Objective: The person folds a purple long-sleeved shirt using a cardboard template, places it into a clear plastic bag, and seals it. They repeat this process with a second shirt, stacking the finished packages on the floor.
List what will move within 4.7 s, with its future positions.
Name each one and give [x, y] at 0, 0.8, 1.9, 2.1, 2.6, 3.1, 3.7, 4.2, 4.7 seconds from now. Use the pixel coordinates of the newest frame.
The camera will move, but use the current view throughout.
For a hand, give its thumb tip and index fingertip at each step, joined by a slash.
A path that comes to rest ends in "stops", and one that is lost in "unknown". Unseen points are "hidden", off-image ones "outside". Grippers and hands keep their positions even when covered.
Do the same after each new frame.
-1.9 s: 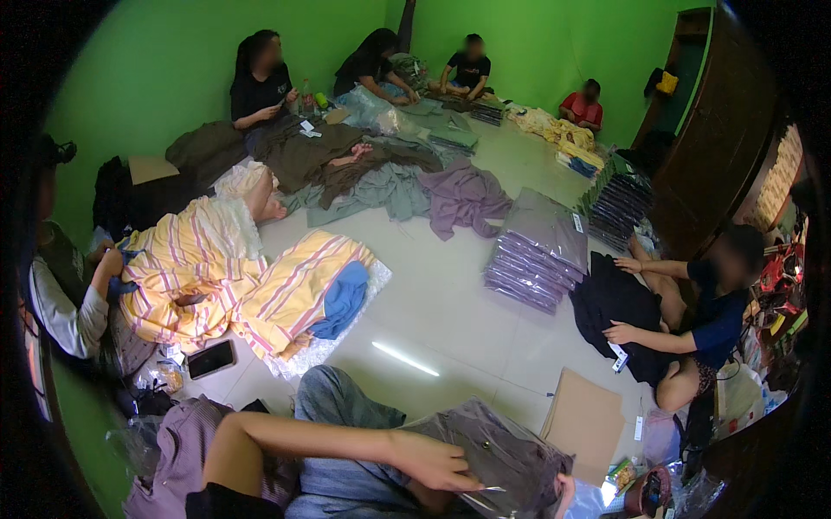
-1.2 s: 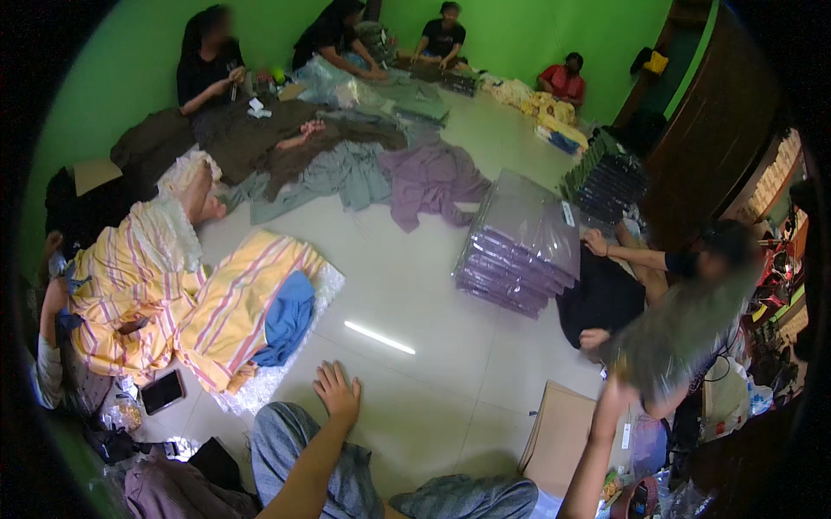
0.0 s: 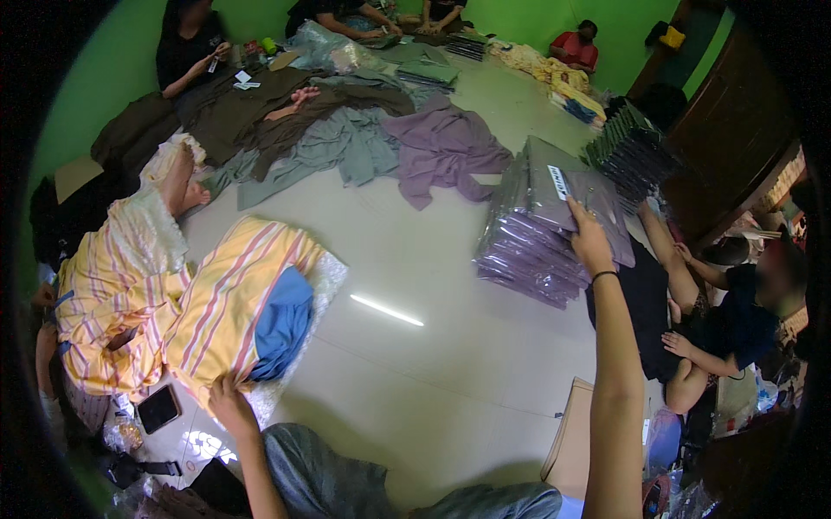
bunch of purple long-sleeved shirts: hidden hidden outside outside outside [289, 510] [451, 400] [446, 415] [437, 421]
left hand: [238, 388]/[233, 376] [239, 388]/[231, 380] outside outside outside outside/[233, 506] [319, 403]/[324, 367] [412, 397]/[415, 345] [417, 392]/[412, 360]
right hand: [582, 235]/[571, 195] [552, 265]/[562, 221] outside outside outside outside [553, 481]/[570, 453] [518, 415]/[539, 372] [510, 444]/[503, 435]

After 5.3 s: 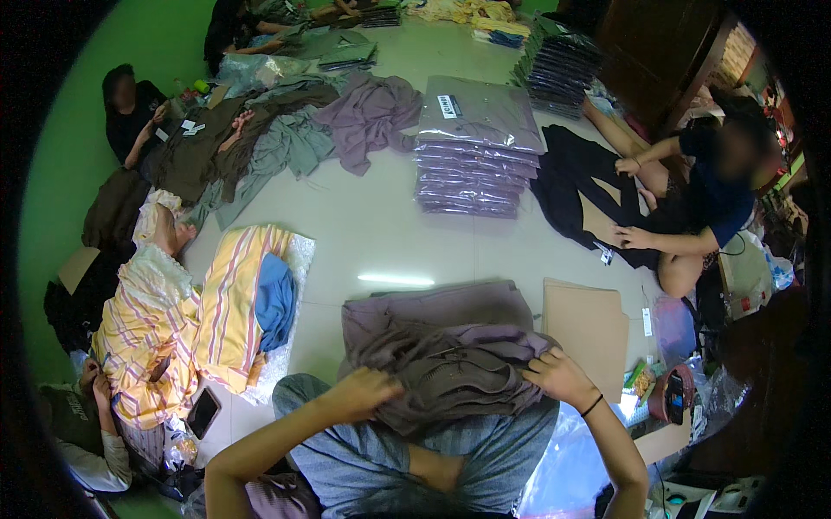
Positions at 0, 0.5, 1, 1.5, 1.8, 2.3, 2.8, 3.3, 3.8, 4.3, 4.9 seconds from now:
bunch of purple long-sleeved shirts: [441, 357] [443, 382] [529, 382] outside outside [395, 297] [392, 309] [393, 328] [410, 323] [415, 319] [436, 304]
left hand: [381, 404]/[400, 388] [371, 411]/[392, 408] [368, 378]/[402, 348] outside [353, 492]/[399, 483] [368, 433]/[397, 436] [343, 400]/[371, 404] [297, 424]/[313, 427] [270, 450]/[272, 447] [359, 307]/[357, 285] [391, 289]/[391, 268]
right hand: [536, 379]/[528, 374] [518, 441]/[513, 435] [715, 339]/[734, 314] [778, 307]/[802, 303] [780, 267]/[801, 244] [349, 255]/[318, 228] [456, 406]/[458, 357] [501, 332]/[490, 317] [494, 393]/[487, 377] [471, 286]/[479, 266] [487, 305]/[494, 280]

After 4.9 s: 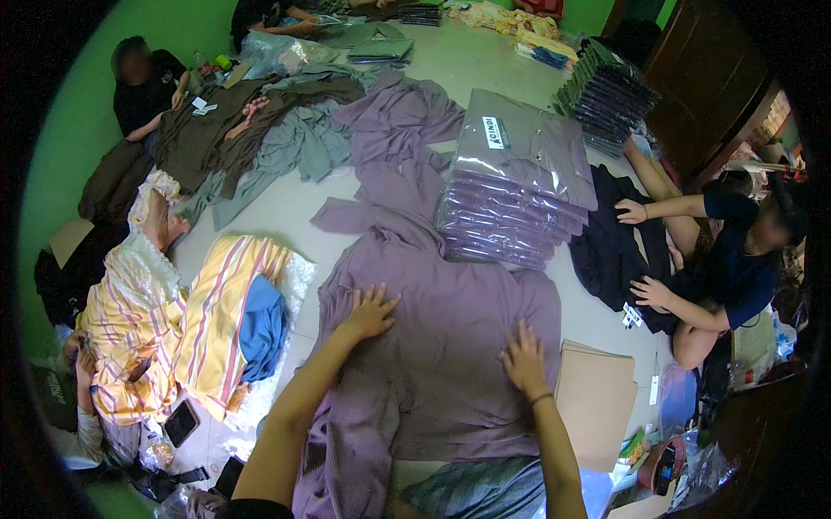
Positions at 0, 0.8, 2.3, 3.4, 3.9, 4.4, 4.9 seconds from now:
bunch of purple long-sleeved shirts: [441, 350] [413, 394] [412, 467] [431, 385] [424, 385] [441, 388] [453, 385]
left hand: [394, 326]/[398, 301] [372, 413]/[347, 409] [331, 471]/[328, 466] [306, 400]/[321, 392] [318, 392]/[327, 385] [343, 389]/[343, 376] [363, 429]/[375, 419]
right hand: [497, 360]/[509, 332] [505, 434]/[513, 415] outside/[360, 516] [532, 408]/[539, 395] [529, 409]/[530, 403] [540, 423]/[540, 418] [524, 439]/[522, 432]

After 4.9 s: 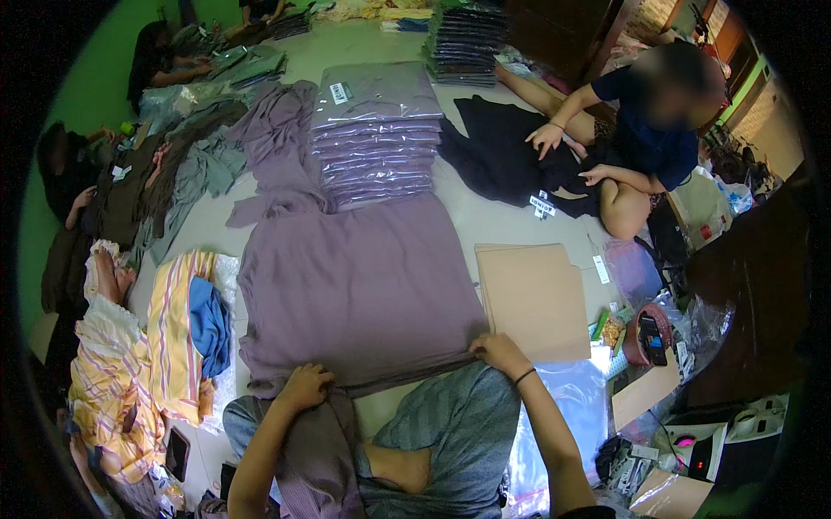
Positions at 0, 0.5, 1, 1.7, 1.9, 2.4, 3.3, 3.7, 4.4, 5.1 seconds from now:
bunch of purple long-sleeved shirts: [357, 296] [370, 290] [358, 300] [300, 318] [300, 318] [300, 318] [300, 318] [300, 318] [300, 318] [326, 299]
brown cardboard folding template: [534, 302] [533, 302] [526, 298] [471, 324] [422, 326] [355, 364] [431, 371] [428, 374] [434, 365] [322, 295]
left hand: [322, 391]/[331, 378] [410, 386]/[426, 355] [374, 366]/[376, 336] [456, 349]/[457, 338] [382, 352]/[382, 334] [326, 392]/[322, 370] unknown
right hand: [479, 353]/[474, 346] [490, 338]/[516, 315] [534, 316]/[534, 313] [529, 434]/[525, 415] [548, 451]/[554, 427] [553, 402]/[555, 387] [493, 395]/[490, 380] [490, 396]/[486, 382] [492, 392]/[489, 380] [371, 288]/[382, 273]

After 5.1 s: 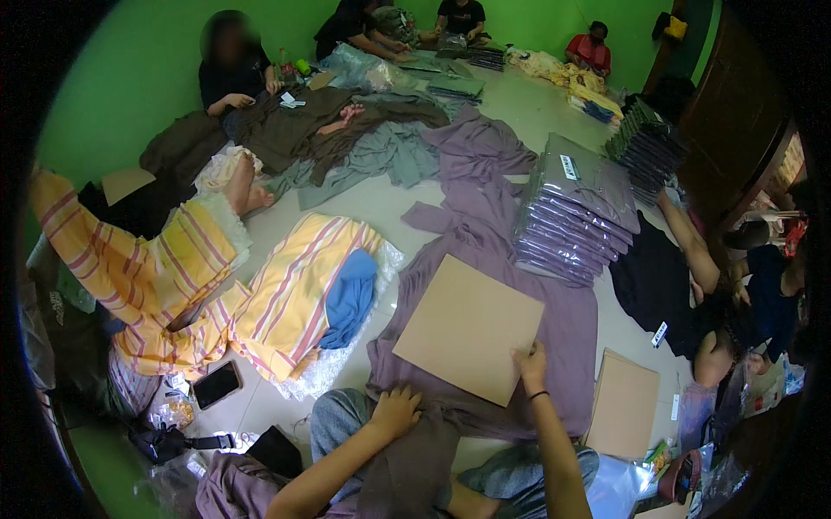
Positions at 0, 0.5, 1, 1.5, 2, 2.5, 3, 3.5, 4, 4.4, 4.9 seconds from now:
bunch of purple long-sleeved shirts: [480, 337] [486, 337] [482, 338] [485, 340] [483, 343] [486, 343] [482, 340] [486, 343] [491, 344] [495, 350] [500, 345]
left hand: [418, 413]/[415, 396] [390, 352]/[380, 350] [380, 354]/[382, 353] [381, 350]/[383, 355] [394, 380]/[375, 358] [379, 360]/[376, 357] [375, 379]/[362, 365] [421, 367]/[447, 314] [418, 364]/[454, 317] [424, 362]/[456, 318] [427, 359]/[455, 321]
right hand: [515, 346]/[528, 336] [421, 367]/[427, 317] [425, 383]/[417, 340] [419, 382]/[412, 351] unknown

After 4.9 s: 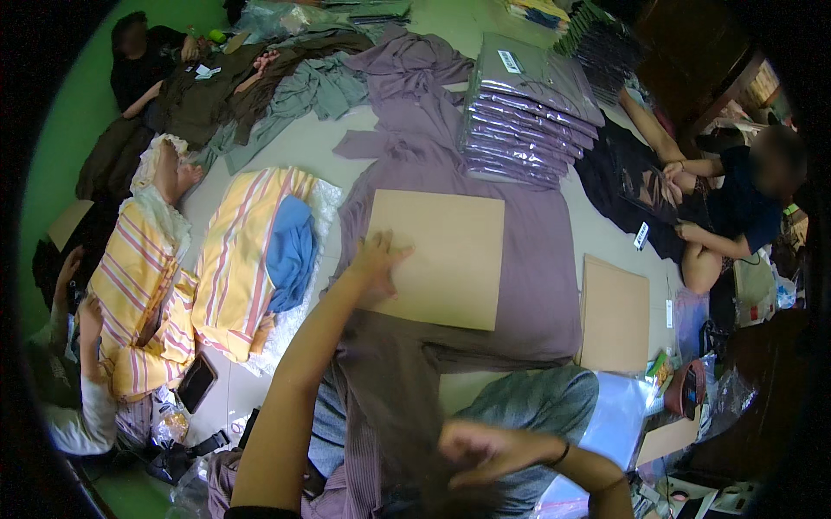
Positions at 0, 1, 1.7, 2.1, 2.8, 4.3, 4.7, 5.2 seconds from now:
brown cardboard folding template: [434, 259] [444, 229] stops
left hand: [391, 297]/[413, 249] [363, 256]/[376, 242] [361, 246]/[371, 238] [369, 249]/[374, 235] [356, 264]/[355, 238] [318, 298]/[312, 290] [331, 293]/[322, 295] [404, 253]/[396, 228]
right hand: [456, 473]/[443, 447] [584, 318]/[581, 312] [464, 246]/[474, 224] [420, 165]/[425, 151] [544, 283]/[547, 287] [538, 336]/[532, 305] [553, 327]/[539, 307] [531, 266]/[522, 241]

